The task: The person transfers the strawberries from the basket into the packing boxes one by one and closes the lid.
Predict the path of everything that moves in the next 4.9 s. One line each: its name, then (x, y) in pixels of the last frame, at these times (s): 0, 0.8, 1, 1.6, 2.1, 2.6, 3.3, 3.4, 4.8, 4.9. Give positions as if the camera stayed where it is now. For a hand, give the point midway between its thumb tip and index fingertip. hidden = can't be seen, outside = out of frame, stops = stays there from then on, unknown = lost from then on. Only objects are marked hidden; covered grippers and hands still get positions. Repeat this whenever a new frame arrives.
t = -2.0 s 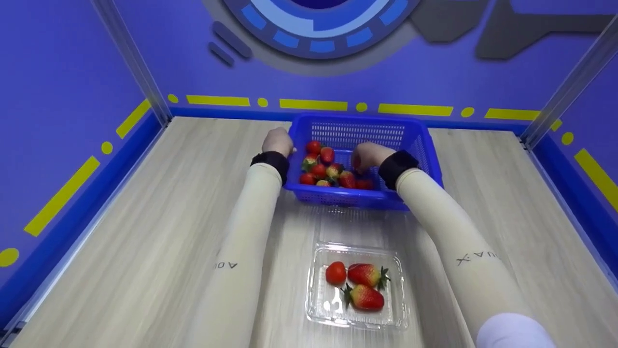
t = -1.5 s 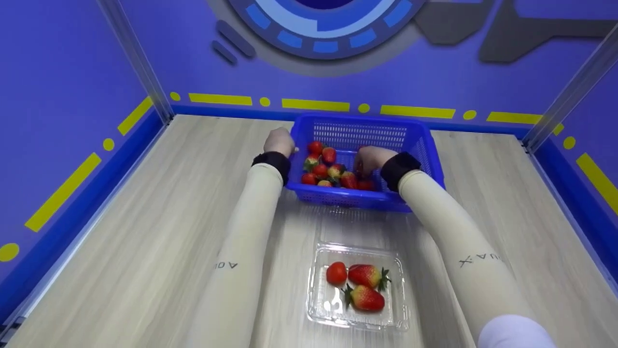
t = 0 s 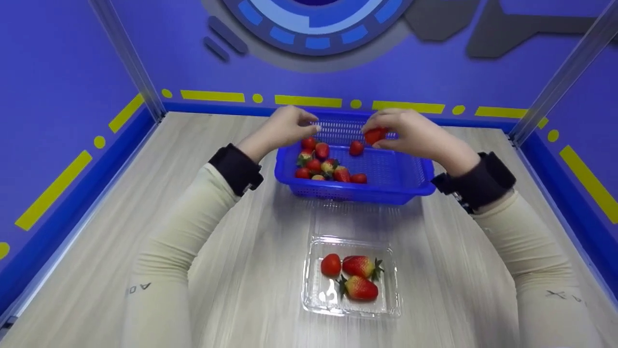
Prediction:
small round red fruit: (375, 135) (381, 213) (377, 237) (380, 293) (379, 300) (373, 300) (369, 296) stops
left hand: (323, 129) (325, 195) (323, 213) (316, 251) (309, 267) (313, 269) (315, 268) (315, 268) (286, 145) unknown
right hand: (371, 144) (377, 223) (375, 246) (379, 302) (381, 308) (378, 308) (375, 304) (375, 304) (392, 182) unknown

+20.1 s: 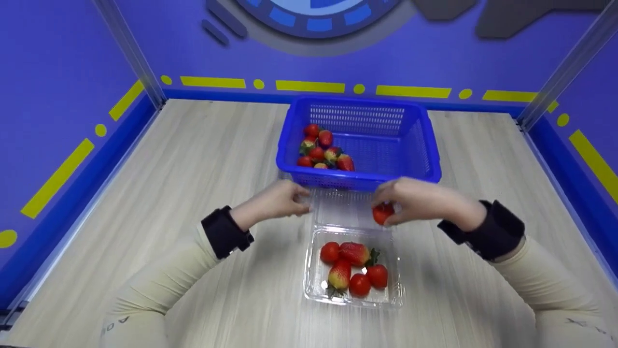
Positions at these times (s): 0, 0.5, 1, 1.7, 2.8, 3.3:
red cherry-like fruit: (383, 214) (380, 244) (379, 256) stops
left hand: (315, 209) (317, 242) (316, 248) (316, 248) (305, 182) unknown
right hand: (381, 221) (380, 253) (381, 263) (377, 265) (377, 226) unknown

